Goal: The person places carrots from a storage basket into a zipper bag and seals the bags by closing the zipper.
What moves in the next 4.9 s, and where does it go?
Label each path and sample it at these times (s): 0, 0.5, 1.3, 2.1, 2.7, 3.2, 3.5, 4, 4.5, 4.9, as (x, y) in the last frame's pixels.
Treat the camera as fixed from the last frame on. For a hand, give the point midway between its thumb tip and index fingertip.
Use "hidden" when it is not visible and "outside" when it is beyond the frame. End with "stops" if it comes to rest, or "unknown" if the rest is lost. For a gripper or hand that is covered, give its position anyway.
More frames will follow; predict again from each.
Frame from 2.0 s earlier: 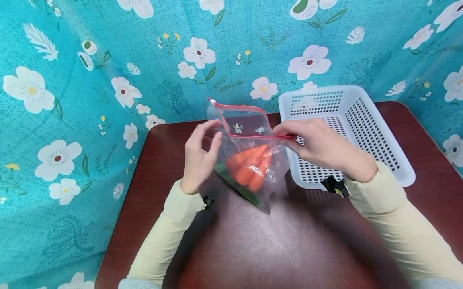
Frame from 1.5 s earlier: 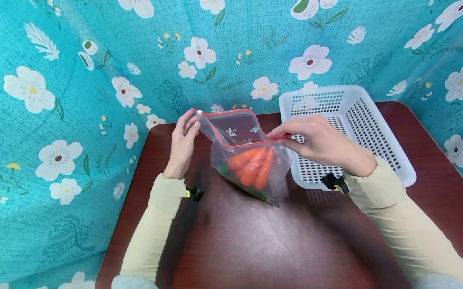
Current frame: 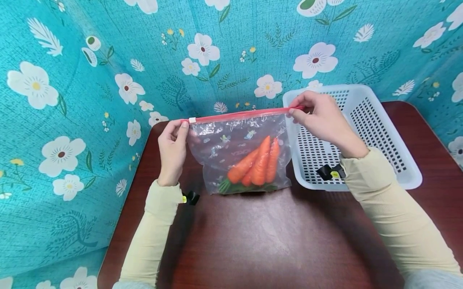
right hand: (295, 110) (289, 108) (223, 124) (199, 127) (202, 128) (207, 128) (212, 127) (220, 126) (230, 126) (235, 124)

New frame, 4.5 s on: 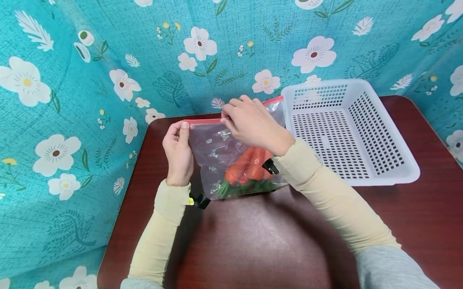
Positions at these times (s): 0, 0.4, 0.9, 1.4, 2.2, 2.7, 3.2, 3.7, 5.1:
clear zipper bag of carrots with red seal: (237, 155) (237, 154) (236, 154) (236, 153) (233, 153) (232, 152) (230, 152) (229, 153) (227, 163)
left hand: (192, 122) (190, 121) (187, 120) (187, 118) (183, 119) (182, 119) (179, 119) (176, 119) (195, 151)
right hand: (228, 122) (233, 120) (243, 118) (253, 114) (263, 112) (273, 110) (283, 109) (283, 110) (264, 135)

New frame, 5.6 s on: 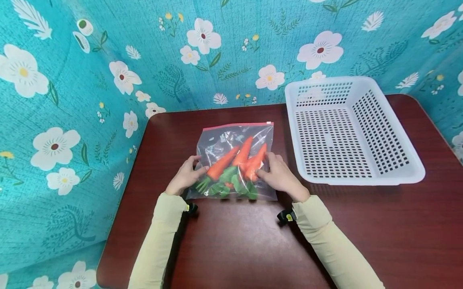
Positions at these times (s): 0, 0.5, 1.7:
clear zipper bag of carrots with red seal: (233, 161) (236, 159) (240, 153)
right hand: (266, 162) (270, 160) (278, 157)

